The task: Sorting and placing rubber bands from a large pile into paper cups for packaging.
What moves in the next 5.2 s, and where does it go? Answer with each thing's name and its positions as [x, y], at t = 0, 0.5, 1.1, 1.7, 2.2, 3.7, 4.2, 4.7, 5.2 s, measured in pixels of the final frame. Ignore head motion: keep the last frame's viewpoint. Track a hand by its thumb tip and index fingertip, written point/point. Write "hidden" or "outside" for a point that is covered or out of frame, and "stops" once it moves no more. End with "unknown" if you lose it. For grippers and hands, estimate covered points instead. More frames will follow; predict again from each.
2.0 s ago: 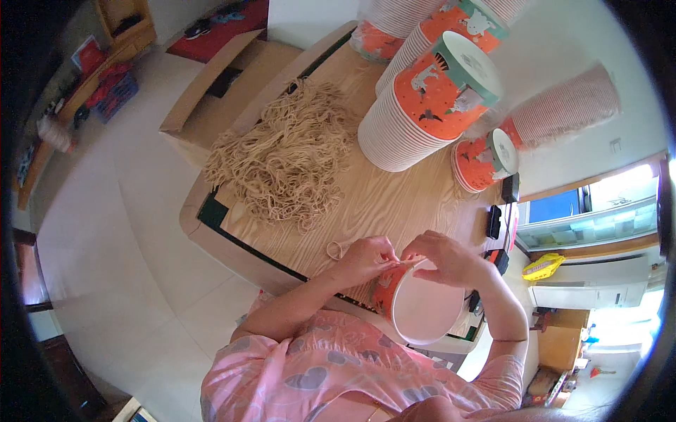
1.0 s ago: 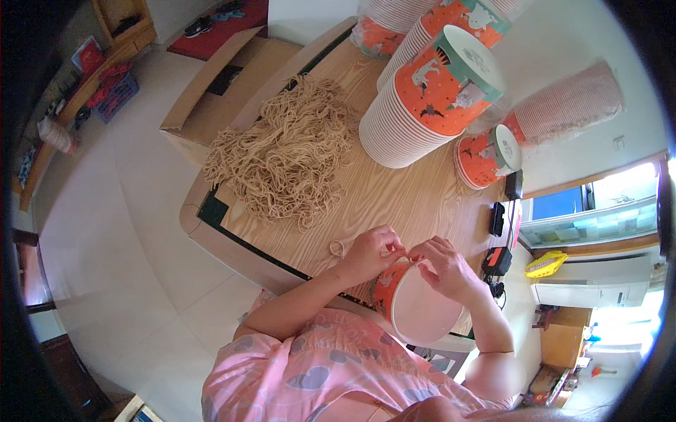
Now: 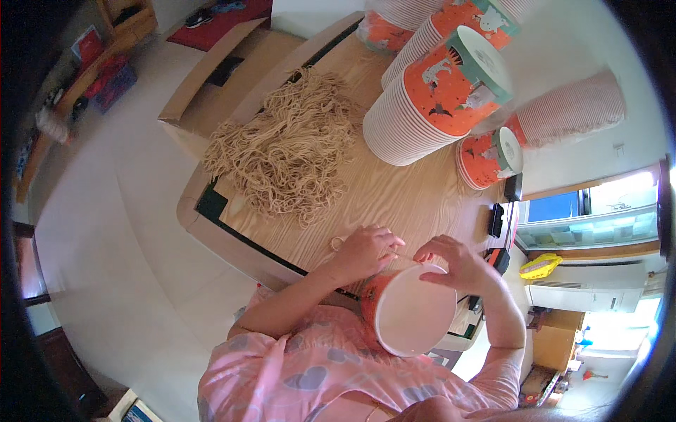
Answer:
orange paper bucket with white interior: [410, 308] [411, 308] [406, 320] [404, 320] [406, 319] [401, 311] [397, 312] stops
piece of tan string: [406, 257] [419, 261] [417, 279] [417, 278] [420, 282] [413, 250] [409, 244] [403, 257] [402, 258]
left hand: [394, 258]/[397, 247] [411, 268]/[421, 252] [409, 281]/[412, 274] [407, 279]/[408, 274] [405, 277]/[405, 272] [407, 257]/[404, 251] [399, 265]/[396, 260] [404, 259]/[408, 256] [399, 264]/[405, 256]
right hand: [422, 278]/[421, 263] [432, 272]/[437, 264] [420, 295]/[425, 288] [416, 294]/[420, 286] [424, 297]/[430, 288] [419, 254]/[417, 255] [423, 258]/[422, 260] [406, 255]/[403, 257] [399, 261]/[396, 261]

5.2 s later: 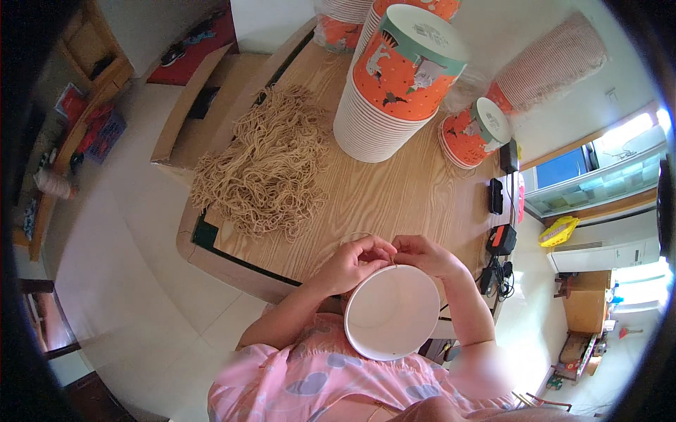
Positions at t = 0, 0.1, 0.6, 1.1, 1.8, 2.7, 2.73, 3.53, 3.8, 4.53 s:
orange paper bucket with white interior: [392, 311] [392, 311] [393, 311] [397, 278] [390, 267] [394, 254] stops
piece of tan string: [392, 255] [393, 256] [395, 258] [438, 229] [454, 286] [448, 283] [445, 285] [409, 271] [395, 262] [387, 257]
left hand: [387, 263]/[393, 253] [389, 263]/[394, 256] [391, 268]/[396, 262] [364, 260]/[358, 234] [344, 242]/[355, 223] [361, 218]/[358, 204] [362, 222]/[360, 208] [377, 266]/[384, 249] [374, 269]/[383, 253] [371, 261]/[376, 255]
right hand: [391, 258]/[388, 259] [394, 255]/[391, 256] [391, 254]/[388, 257] [442, 233]/[440, 237] [495, 258]/[492, 254] [536, 283]/[534, 281] [514, 280]/[512, 278] [405, 269]/[407, 266] [406, 272]/[408, 269] [388, 265]/[392, 257]

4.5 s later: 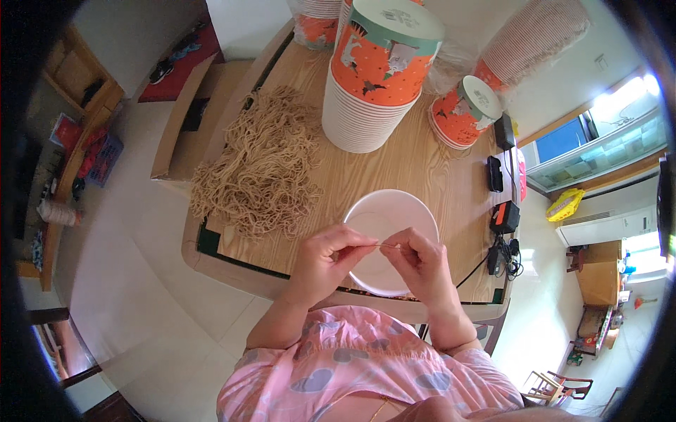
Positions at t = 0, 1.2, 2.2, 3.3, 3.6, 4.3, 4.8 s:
orange paper bucket with white interior: [390, 238] [388, 242] [387, 242] [423, 233] stops
piece of tan string: [384, 245] [356, 226] [352, 230] [438, 250] [440, 245] [438, 257] [440, 243]
left hand: [369, 250]/[373, 244] [334, 227]/[340, 215] [332, 227]/[339, 216] [390, 251]/[390, 253] [379, 256]/[379, 258] [374, 257]/[373, 261] [367, 255]/[365, 258]
right hand: [386, 253]/[389, 245] [366, 234]/[372, 228] [362, 236]/[366, 229] [399, 281]/[394, 268] [391, 289]/[384, 276] [387, 297]/[384, 286] [391, 274]/[383, 264]

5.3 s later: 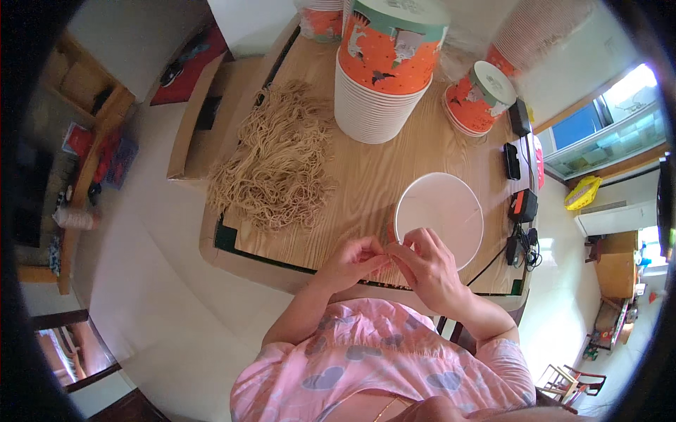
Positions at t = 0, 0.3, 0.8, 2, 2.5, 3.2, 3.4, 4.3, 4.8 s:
piece of tan string: [448, 230] [451, 232] [450, 229] [446, 226] [446, 217] stops
left hand: [386, 257]/[383, 259] [382, 258]/[380, 260] [378, 242]/[385, 253] [376, 245]/[379, 250] [383, 258]/[380, 249] [373, 257]/[373, 250] [372, 256]/[373, 249] [373, 251]/[373, 245] [383, 243]/[381, 236]
right hand: [403, 264]/[393, 249] [397, 261]/[391, 249] [396, 264]/[395, 253] [392, 268]/[390, 255] [396, 257]/[399, 248] [391, 257]/[391, 248] [390, 255]/[392, 247] [393, 253]/[393, 246] [398, 242]/[397, 237]

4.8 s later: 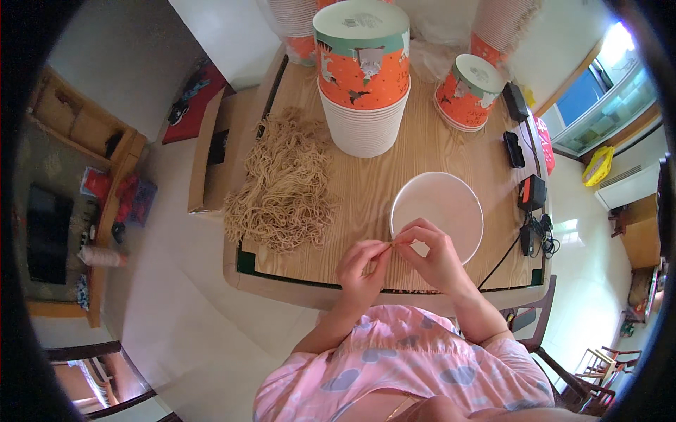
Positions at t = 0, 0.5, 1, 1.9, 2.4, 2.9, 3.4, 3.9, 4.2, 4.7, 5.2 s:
orange paper bucket with white interior: [436, 218] [436, 218] [436, 218] [436, 218] [436, 218] [436, 218] [430, 222] [426, 226] [439, 243] [443, 254] [439, 257]
piece of tan string: [446, 219] [450, 216] [451, 216] [450, 216] [451, 216] [448, 217] [447, 219] [393, 247] [398, 244] [412, 239] [408, 237]
left hand: [387, 251]/[384, 245] [392, 239]/[391, 235] [390, 239]/[388, 235] [393, 239]/[390, 236] [390, 242]/[388, 240] [390, 244]/[386, 241] [383, 244]/[379, 240] [379, 243]/[379, 241] [384, 239]/[385, 236] [405, 239]/[407, 233] [403, 240]/[406, 235]
right hand: [401, 249]/[399, 243] [402, 238]/[402, 233] [403, 239]/[402, 233] [402, 238]/[400, 232] [405, 241]/[407, 234] [397, 242]/[401, 237] [401, 239]/[403, 232] [399, 230]/[381, 219] [418, 227]/[410, 221] [427, 226]/[421, 221] [415, 238]/[411, 229]

